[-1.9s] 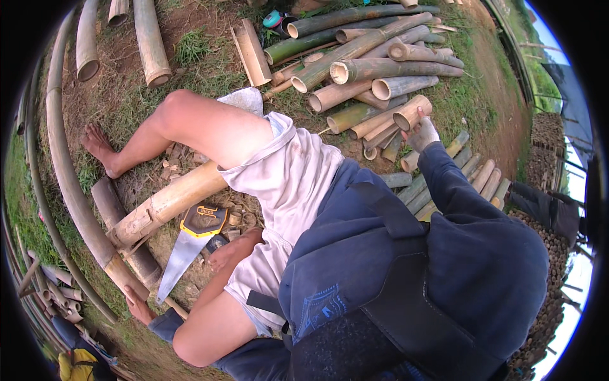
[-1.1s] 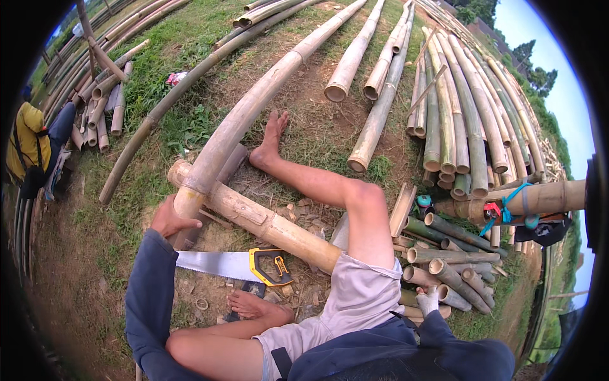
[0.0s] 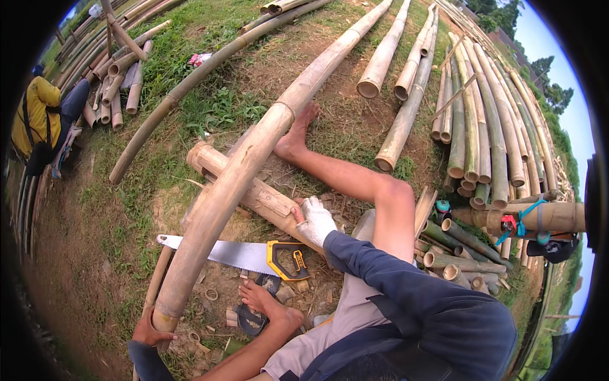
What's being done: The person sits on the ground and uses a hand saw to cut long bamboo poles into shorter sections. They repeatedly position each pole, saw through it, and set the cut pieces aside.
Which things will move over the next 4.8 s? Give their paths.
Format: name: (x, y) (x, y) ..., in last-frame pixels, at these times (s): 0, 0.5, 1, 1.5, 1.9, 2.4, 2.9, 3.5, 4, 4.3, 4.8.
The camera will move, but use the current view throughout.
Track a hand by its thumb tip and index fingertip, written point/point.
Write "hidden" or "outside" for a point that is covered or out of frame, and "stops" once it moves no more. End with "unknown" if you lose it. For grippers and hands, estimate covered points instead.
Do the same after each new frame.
long thick bamboo pole: (245, 162) (289, 82) (311, 69) (307, 65) (234, 135) (240, 163) (277, 119) (279, 116) (251, 140) (248, 152) (264, 129)
left hand: (176, 336)/(156, 306) (249, 161)/(233, 136) (260, 163)/(234, 131) (245, 166)/(222, 128) (187, 261)/(168, 223) (183, 315)/(158, 275) (275, 161)/(250, 131) (261, 171)/(238, 145) (183, 299)/(161, 263) (172, 311)/(155, 280) (243, 190)/(212, 148)
right hand: (294, 211)/(300, 198) (283, 207)/(292, 199) (284, 204)/(291, 200) (288, 205)/(294, 199) (289, 207)/(296, 201) (295, 207)/(297, 203) stops

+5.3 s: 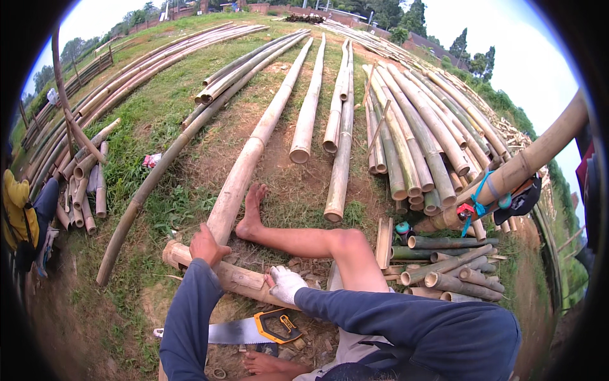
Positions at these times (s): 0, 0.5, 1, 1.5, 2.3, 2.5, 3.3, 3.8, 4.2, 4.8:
long thick bamboo pole: (228, 205) (222, 219) (203, 247) (173, 352) stops
hand saw with yellow and black handle: (243, 331) (243, 331) (243, 331) (243, 331) (243, 331) (243, 331) (236, 321) (236, 315) (222, 326) (222, 326)
left hand: (229, 251)/(206, 230) (223, 268)/(199, 244) (199, 331)/(171, 301) (225, 357)/(213, 337) (212, 372)/(196, 371) (198, 373)/(184, 376) outside/(164, 380) outside outside outside
right hand: (267, 278)/(272, 273) (267, 278)/(273, 273) (266, 279)/(273, 274) (265, 280)/(270, 275) (268, 266)/(272, 262) (269, 268)/(271, 261) (261, 313)/(253, 303) (257, 311)/(250, 306) (258, 368)/(235, 365) outside

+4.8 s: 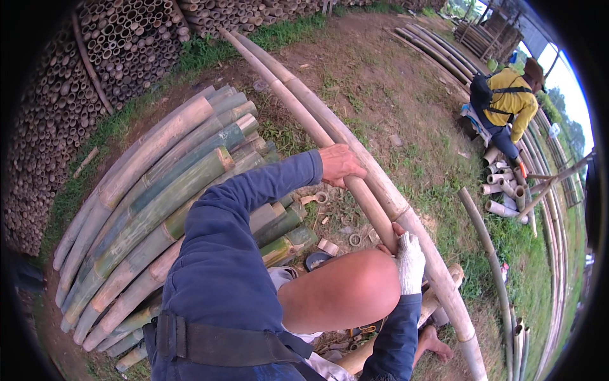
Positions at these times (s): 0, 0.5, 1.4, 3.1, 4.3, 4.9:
long thick bamboo pole: (423, 243) (442, 277) (431, 264) (430, 296) (419, 294) (420, 285)
split bamboo measuring stick: (309, 124) (321, 110) (336, 123) (371, 179) (346, 164) (308, 127)
left hand: (343, 186)/(355, 177) (353, 164)/(367, 149) (377, 192)/(386, 174) (367, 227)/(361, 218) (351, 146)/(336, 144) (345, 142)/(336, 147)
right hand: (381, 248)/(396, 225) (386, 208)/(398, 188) (392, 222)/(412, 206) (383, 224)/(397, 220) (385, 233)/(398, 229) (388, 236)/(399, 228)

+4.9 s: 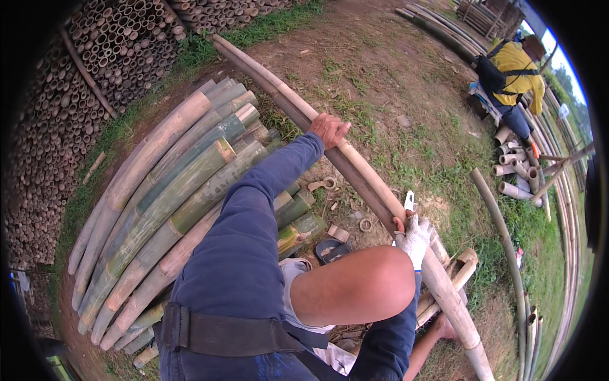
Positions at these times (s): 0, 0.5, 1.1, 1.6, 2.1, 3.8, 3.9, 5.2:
long thick bamboo pole: (433, 271) (436, 276) (427, 264) (443, 287) (439, 279) (427, 268) (427, 269) (423, 259)
split bamboo measuring stick: (309, 112) (320, 126) (324, 132) (361, 159) (357, 153) (315, 126) (315, 126) (333, 125)
hand saw with yellow and black handle: (409, 202) (409, 202) (390, 277) (388, 266) (387, 262) (394, 273) (402, 268) (453, 339)
left hand: (348, 125)/(340, 131) (369, 173)/(366, 162) (377, 192)/(381, 176) (376, 185)/(377, 170) (376, 185)/(377, 169) (376, 195)/(379, 179) (378, 196)/(381, 179) (369, 162)/(366, 147)
right hand: (398, 221)/(409, 212) (398, 221)/(411, 212) (363, 305)/(382, 308) (371, 295)/(368, 302) (372, 290)/(373, 300) (335, 303)/(354, 296) (349, 291)/(372, 288) (399, 376)/(407, 372)

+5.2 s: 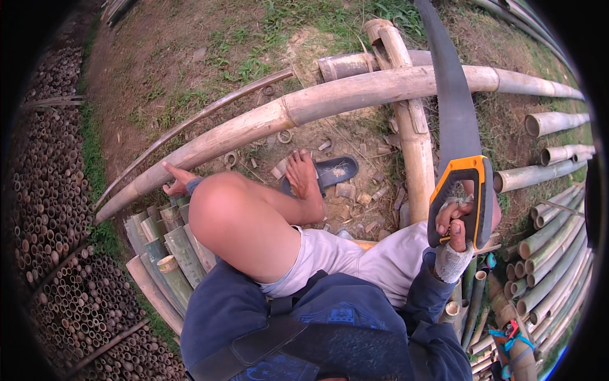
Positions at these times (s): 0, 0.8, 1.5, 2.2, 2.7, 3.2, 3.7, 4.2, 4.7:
long thick bamboo pole: (338, 97) (370, 91) (417, 86) (412, 79) (406, 81) (409, 79) (411, 79) (413, 78) (419, 80)
hand saw with yellow and black handle: (459, 129) (426, 117) (407, 119) (409, 133) (414, 151) (412, 145) (412, 131) (414, 157) (411, 162)
left hand: (205, 129)/(189, 129) (219, 154)/(201, 154) (295, 91)/(282, 63) (345, 109)/(337, 72) (345, 107)/(338, 72) (343, 108)/(334, 73) (345, 108)/(342, 67) (364, 106)/(369, 73) (365, 107)/(370, 75)
right hand: (454, 225)/(461, 205) (441, 203)/(449, 181) (402, 186)/(414, 173) (408, 198)/(426, 173) (418, 213)/(430, 191) (413, 199)/(429, 173) (413, 195)/(429, 170) (412, 220)/(430, 194) (405, 211)/(417, 185)

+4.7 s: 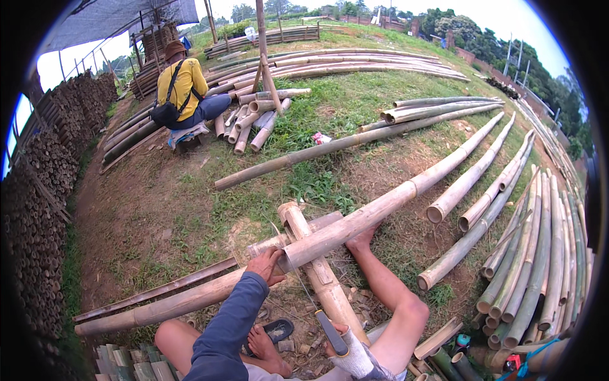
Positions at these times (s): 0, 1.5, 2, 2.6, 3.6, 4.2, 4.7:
hand saw with yellow and black handle: (316, 307) (314, 300) (334, 336) (337, 336) (288, 259) (284, 248) (318, 303)
left hand: (284, 277)/(282, 252) (284, 275)/(280, 247) (282, 277)/(267, 250) (282, 276)/(266, 251) (276, 279)/(262, 252) (279, 277)/(264, 252) (283, 276)/(268, 250)
right hand: (324, 343)/(326, 321) (330, 340)/(334, 317) outside/(355, 360) outside/(358, 368) (295, 299)/(301, 275) (296, 293)/(301, 271) (332, 347)/(337, 328)

